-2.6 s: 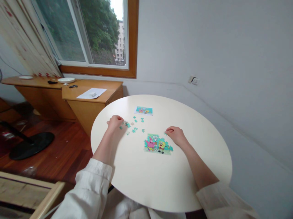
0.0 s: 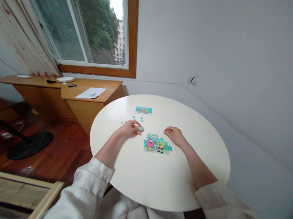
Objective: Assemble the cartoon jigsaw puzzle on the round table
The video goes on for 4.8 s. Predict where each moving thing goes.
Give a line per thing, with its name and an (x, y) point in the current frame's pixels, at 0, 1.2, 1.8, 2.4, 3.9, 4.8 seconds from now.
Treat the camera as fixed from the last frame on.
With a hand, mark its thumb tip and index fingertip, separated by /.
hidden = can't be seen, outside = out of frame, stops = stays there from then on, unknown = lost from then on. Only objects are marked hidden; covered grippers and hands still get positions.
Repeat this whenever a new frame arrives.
turquoise jigsaw piece: (140, 128) (146, 132) (146, 132) (146, 132) (156, 129) (171, 129)
left hand: (142, 129)/(141, 128) (145, 132)/(146, 133) (144, 131)/(146, 132) (143, 131)/(145, 132) (150, 131)/(146, 130) (139, 122)/(137, 124)
right hand: (164, 132)/(164, 132) (164, 132)/(164, 133) (164, 132)/(164, 133) (164, 132)/(163, 133) (156, 131)/(154, 130) (170, 130)/(169, 130)

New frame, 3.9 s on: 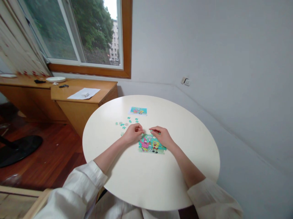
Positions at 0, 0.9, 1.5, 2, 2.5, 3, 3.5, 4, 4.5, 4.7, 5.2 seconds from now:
turquoise jigsaw piece: (151, 130) (166, 130) (167, 133) stops
pale green jigsaw piece: (117, 123) (117, 123) hidden hidden (118, 122) (118, 123) (118, 122) (129, 120) (137, 127) (142, 129) (148, 133)
left hand: (145, 132)/(141, 132) (134, 123)/(132, 125) (125, 120)/(126, 121) (119, 122)/(122, 121) (116, 124)/(118, 121) (116, 126)/(118, 124) (117, 125)/(119, 123) (131, 121)/(129, 121) (138, 126)/(135, 126) (143, 129)/(140, 129) (148, 134)/(144, 133)
right hand: (151, 132)/(149, 131) (165, 130)/(164, 131) (160, 132)/(161, 131) (162, 133)/(160, 132) (162, 132)/(160, 131) (162, 132)/(160, 132) (162, 132)/(159, 131) (162, 132)/(160, 131) (162, 130)/(159, 130) (158, 128)/(155, 128) (149, 133)/(147, 132)

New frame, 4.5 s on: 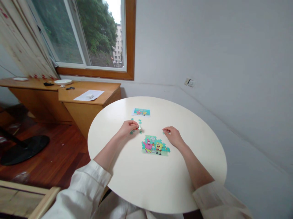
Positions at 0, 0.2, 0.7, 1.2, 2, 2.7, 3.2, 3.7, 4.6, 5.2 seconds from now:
pale green jigsaw piece: (139, 128) (144, 130) (150, 133) (156, 135) stops
left hand: (141, 126)/(138, 126) (146, 130)/(142, 129) (151, 134)/(146, 133) (144, 130)/(142, 131) (144, 131)/(142, 132) (136, 122)/(134, 123) (127, 118)/(128, 118) (121, 117)/(122, 116) (140, 133)/(141, 131) (140, 133)/(141, 132)
right hand: (164, 131)/(162, 131) (161, 129)/(158, 129) (151, 133)/(150, 133) (157, 135)/(155, 136) (156, 136)/(154, 136) (167, 127)/(166, 127) (165, 132)/(163, 130) stops

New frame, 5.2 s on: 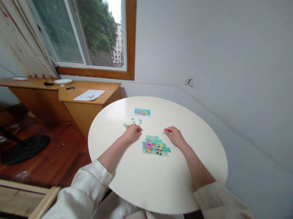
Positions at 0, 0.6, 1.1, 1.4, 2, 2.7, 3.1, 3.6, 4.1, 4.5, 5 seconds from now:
jigsaw piece with a pinkish side: (131, 126) (131, 126) (131, 126) (131, 126) (131, 126) (133, 126) (135, 126) (135, 127) (137, 127) (135, 127) (139, 127)
left hand: (141, 133)/(141, 132) (122, 122)/(124, 122) (122, 126)/(124, 125) (124, 126)/(125, 126) (131, 125)/(130, 124) (131, 125)/(133, 127) (134, 126)/(135, 127) (135, 127)/(135, 127) (135, 126)/(134, 127) (135, 129)/(135, 128) (135, 129)/(138, 129)

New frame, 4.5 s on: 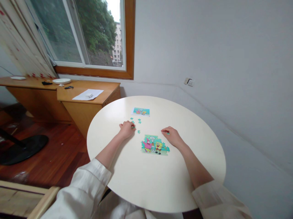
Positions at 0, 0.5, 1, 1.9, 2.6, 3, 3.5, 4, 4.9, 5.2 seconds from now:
jigsaw piece with a pinkish side: (135, 127) (138, 127) (141, 128) (144, 133) (144, 134) stops
left hand: (135, 129)/(135, 127) (134, 128)/(137, 128) (142, 129)/(141, 129) (143, 134)/(144, 135) (142, 133)/(144, 136) (143, 134)/(144, 136) (132, 121)/(134, 121) (131, 119)/(133, 120) (118, 114)/(120, 114) (117, 114)/(119, 114)
right hand: (163, 132)/(161, 132) (163, 132)/(160, 133) (163, 132)/(161, 132) (163, 132)/(160, 132) (163, 132)/(160, 132) (163, 132)/(160, 132) (163, 132)/(161, 132) (163, 131)/(161, 132) (173, 127)/(168, 125) (172, 129)/(167, 127)

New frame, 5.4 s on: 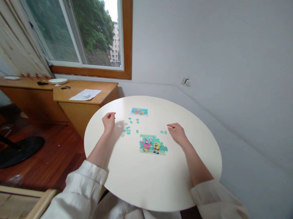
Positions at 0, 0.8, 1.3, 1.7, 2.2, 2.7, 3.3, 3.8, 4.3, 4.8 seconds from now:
turquoise jigsaw piece: (166, 132) (167, 132) (171, 130) (171, 130) (171, 130) (171, 130) (163, 129) (161, 129) (159, 135) (158, 136)
right hand: (169, 128)/(166, 126) (164, 131)/(163, 130) (176, 130)/(172, 128) (171, 129)/(172, 131) (171, 130)/(172, 130) (171, 130)/(171, 130) (162, 127)/(164, 128) (160, 129)/(160, 129) (158, 135)/(159, 135) (157, 136)/(158, 137)

